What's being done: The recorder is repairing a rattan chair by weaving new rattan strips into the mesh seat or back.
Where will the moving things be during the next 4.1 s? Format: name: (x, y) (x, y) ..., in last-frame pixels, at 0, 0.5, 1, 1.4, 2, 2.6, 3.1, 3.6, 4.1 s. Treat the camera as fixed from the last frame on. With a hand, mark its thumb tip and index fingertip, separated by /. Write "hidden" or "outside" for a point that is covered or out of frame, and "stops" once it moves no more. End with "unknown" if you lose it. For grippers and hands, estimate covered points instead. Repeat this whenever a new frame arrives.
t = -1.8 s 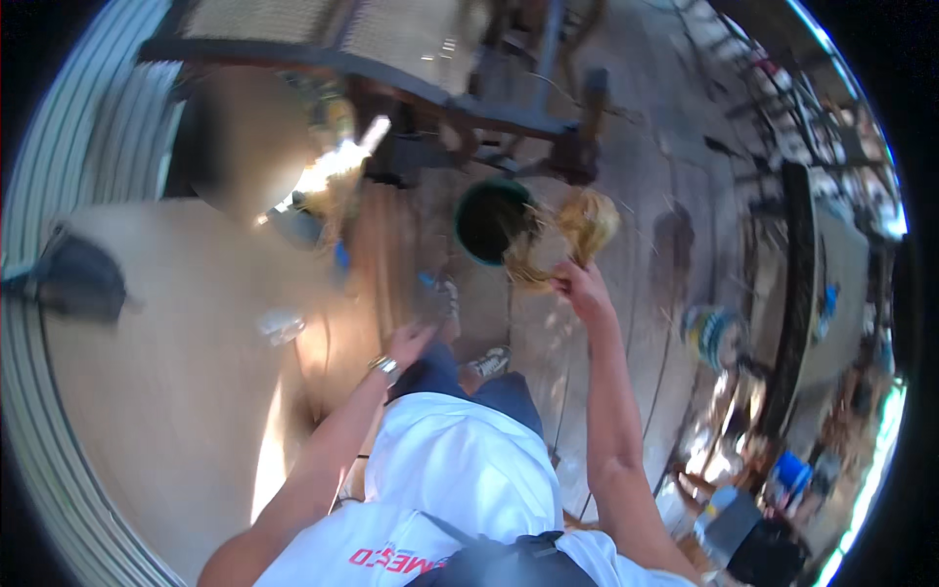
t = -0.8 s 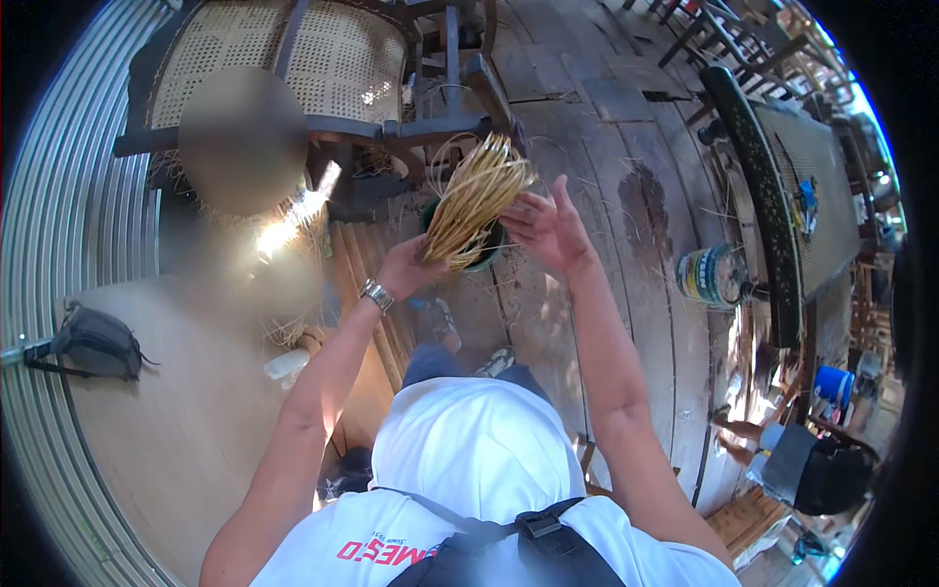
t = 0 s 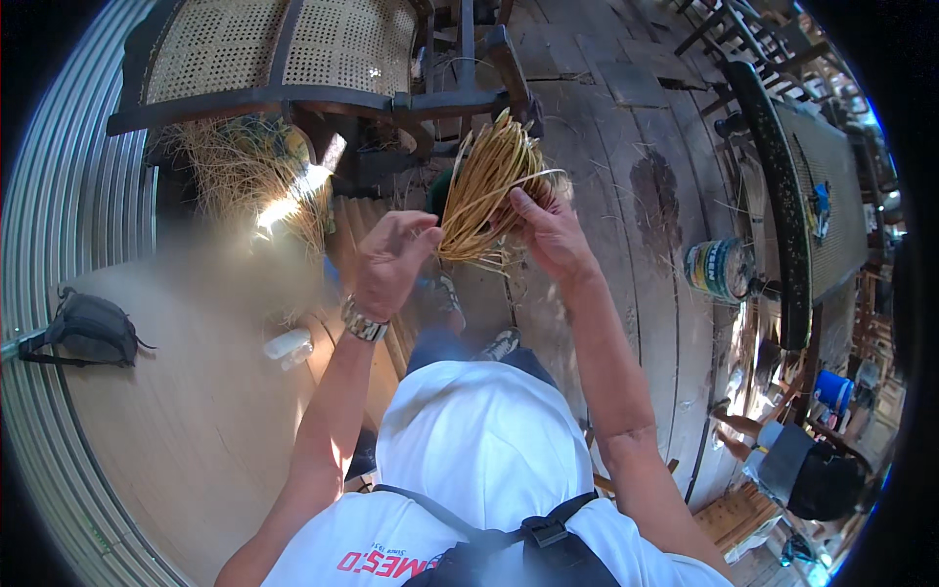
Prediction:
bundle of rattan strips: (491, 191) (484, 202) (471, 193) (462, 185) (452, 200) (437, 197) (431, 218) (437, 239) (440, 241)
small knife: (392, 227) (428, 189) (398, 216) (393, 212) (391, 222) hidden hidden hidden (401, 253)
left hand: (437, 235)/(429, 216) (469, 202)/(464, 205) (424, 202)/(415, 195) (423, 205)/(417, 203) (418, 216)/(414, 211) (436, 227)/(426, 224) (360, 226)/(356, 226) (419, 253)/(427, 240) (428, 262)/(426, 255)
right hand: (519, 190)/(507, 181) (500, 214)/(484, 203) (475, 211)/(462, 203) (461, 216)/(447, 206) (448, 250)/(436, 240) (428, 263)/(412, 246) (430, 277)/(415, 267) (449, 283)/(443, 271) (463, 247)/(462, 239)

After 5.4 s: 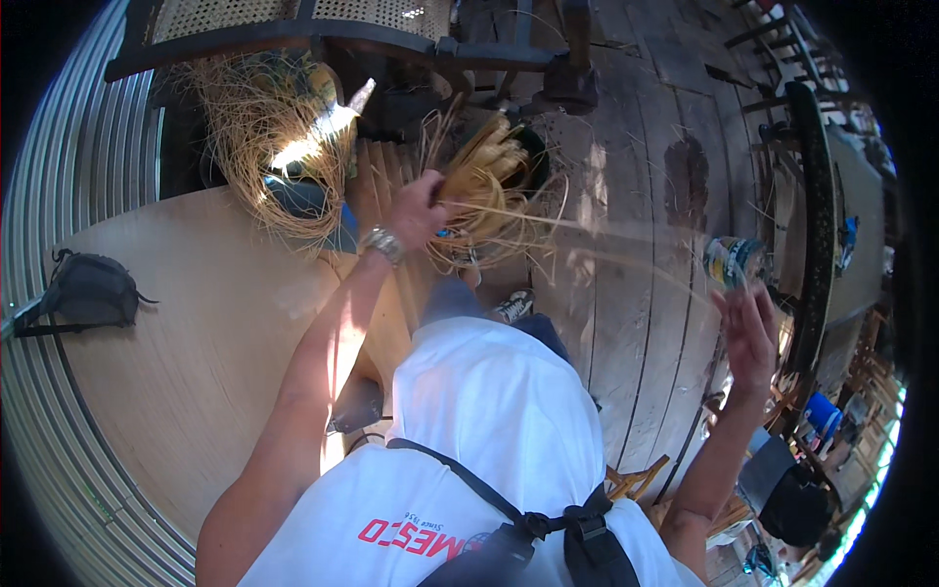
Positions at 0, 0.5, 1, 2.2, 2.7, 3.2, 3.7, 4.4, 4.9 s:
bundle of rattan strips: (484, 183) (480, 211) (382, 180) (600, 350) (604, 282) (617, 282) (706, 285) (883, 304) hidden
small knife: hidden (471, 215) hidden hidden (629, 416) hidden hidden (769, 44) hidden
left hand: (458, 202)/(445, 191) (458, 231)/(461, 213) (360, 190)/(350, 191) (620, 398)/(624, 390) (616, 407)/(644, 389) (527, 206)/(563, 244) (486, 136)/(520, 152) (778, 28)/(776, 48) unknown

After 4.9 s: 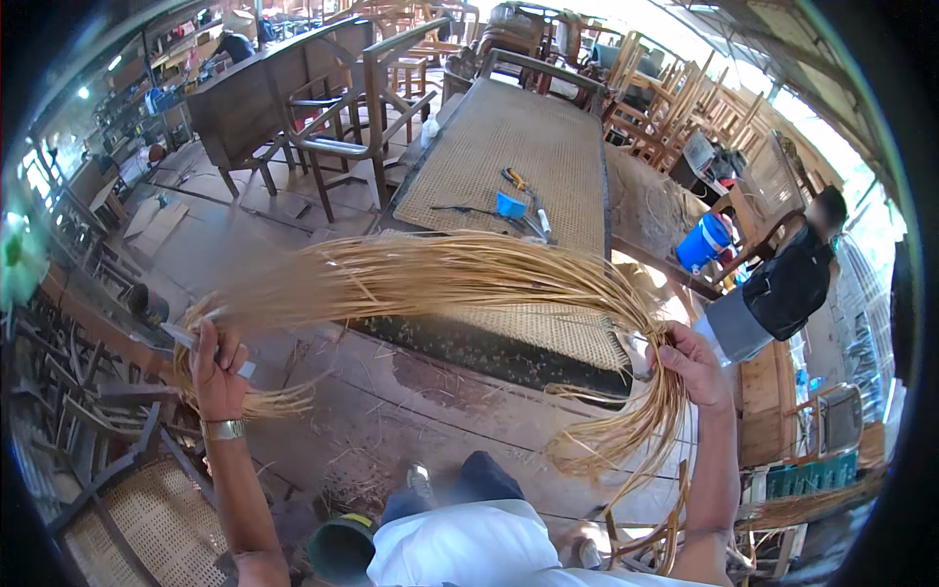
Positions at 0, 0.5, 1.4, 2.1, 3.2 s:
bundle of rattan strips: (448, 276) (612, 129) (474, 195) stops
single rattan strip: hidden hidden (579, 206) (523, 347) (482, 397)
small knife: (202, 349) (297, 285) (398, 230) (470, 299) hidden
left hand: (200, 321)/(213, 324) (420, 2)/outside (403, 241)/(388, 231) (470, 313)/(466, 315) (435, 343)/(423, 340)
right hand: (663, 348)/(651, 339) (631, 226)/(622, 223) (686, 166)/(693, 154) (590, 394)/(588, 403) (640, 489)/(648, 487)

